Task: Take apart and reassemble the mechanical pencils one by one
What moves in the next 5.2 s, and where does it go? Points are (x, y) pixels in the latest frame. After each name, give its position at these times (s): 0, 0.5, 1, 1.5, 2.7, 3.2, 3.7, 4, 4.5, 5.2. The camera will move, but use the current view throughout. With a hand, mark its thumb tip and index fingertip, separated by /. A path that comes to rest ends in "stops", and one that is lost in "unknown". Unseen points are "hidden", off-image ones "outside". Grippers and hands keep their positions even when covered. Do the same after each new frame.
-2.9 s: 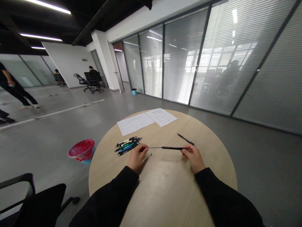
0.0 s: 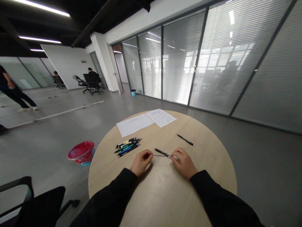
left hand: (154, 156)/(153, 158) (151, 154)/(150, 156) (151, 158)/(151, 160) (152, 163)/(153, 163) (151, 158)/(151, 161) (145, 154)/(146, 156) (151, 159)/(150, 151) (154, 165)/(151, 151) (154, 166)/(151, 151) (154, 163)/(152, 150)
right hand: (173, 157)/(171, 158) (175, 156)/(174, 158) (175, 156)/(175, 160) (172, 160)/(172, 164) (175, 154)/(177, 161) (179, 153)/(178, 156) (173, 158)/(172, 154) (170, 167)/(170, 151) (171, 161)/(169, 154) (174, 155)/(173, 156)

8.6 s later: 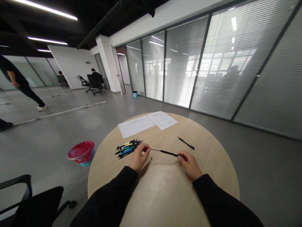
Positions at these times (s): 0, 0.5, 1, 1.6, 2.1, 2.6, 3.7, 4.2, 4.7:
left hand: (149, 149)/(150, 151) (155, 152)/(155, 155) (154, 151)/(155, 151) (155, 158)/(155, 160) (156, 163)/(155, 166) (156, 160)/(157, 162) (153, 150)/(152, 152) (153, 151)/(152, 152) (154, 152)/(153, 153)
right hand: (178, 157)/(177, 157) (175, 162)/(172, 159) stops

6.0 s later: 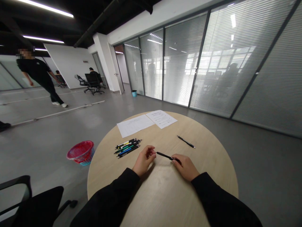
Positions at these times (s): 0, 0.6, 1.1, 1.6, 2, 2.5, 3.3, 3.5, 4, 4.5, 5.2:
left hand: (157, 155)/(155, 150) (157, 154)/(155, 153) (157, 155)/(155, 154) (149, 156)/(152, 154) (151, 158)/(153, 159) (152, 152)/(152, 152) (155, 154)/(154, 154) stops

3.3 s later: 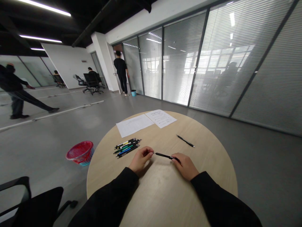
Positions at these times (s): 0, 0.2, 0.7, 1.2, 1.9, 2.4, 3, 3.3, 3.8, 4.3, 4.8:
left hand: (154, 154)/(153, 154) (154, 154)/(154, 154) (155, 155)/(155, 155) (156, 155)/(155, 155) (155, 154)/(155, 155) (157, 156)/(155, 151) (154, 152)/(152, 161) (155, 154)/(153, 158) (154, 152)/(152, 161) (155, 156)/(153, 157) (155, 152)/(153, 162)

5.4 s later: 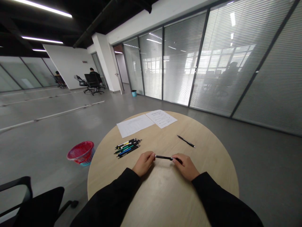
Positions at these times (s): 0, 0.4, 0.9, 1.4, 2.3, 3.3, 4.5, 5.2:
black pencil barrel: (166, 158) (166, 155) (167, 154) (167, 155) (164, 156) (162, 158) (163, 161) (161, 162)
silver cone tip: (155, 156) (154, 154) (156, 154) (155, 155) (153, 151) (157, 144) (162, 147) (159, 147)
left hand: (155, 153)/(154, 162) (155, 152)/(153, 160) (156, 154)/(155, 156) (155, 153)/(154, 160) (154, 151)/(152, 155) (162, 155)/(162, 156) (165, 158)/(161, 160) (161, 156)/(161, 158)
right hand: (174, 159)/(171, 160) (175, 156)/(174, 155) (177, 154)/(175, 154) (176, 154)/(175, 154) (173, 161)/(172, 160) (168, 168)/(167, 165) (165, 175)/(162, 175) (165, 177)/(162, 174)

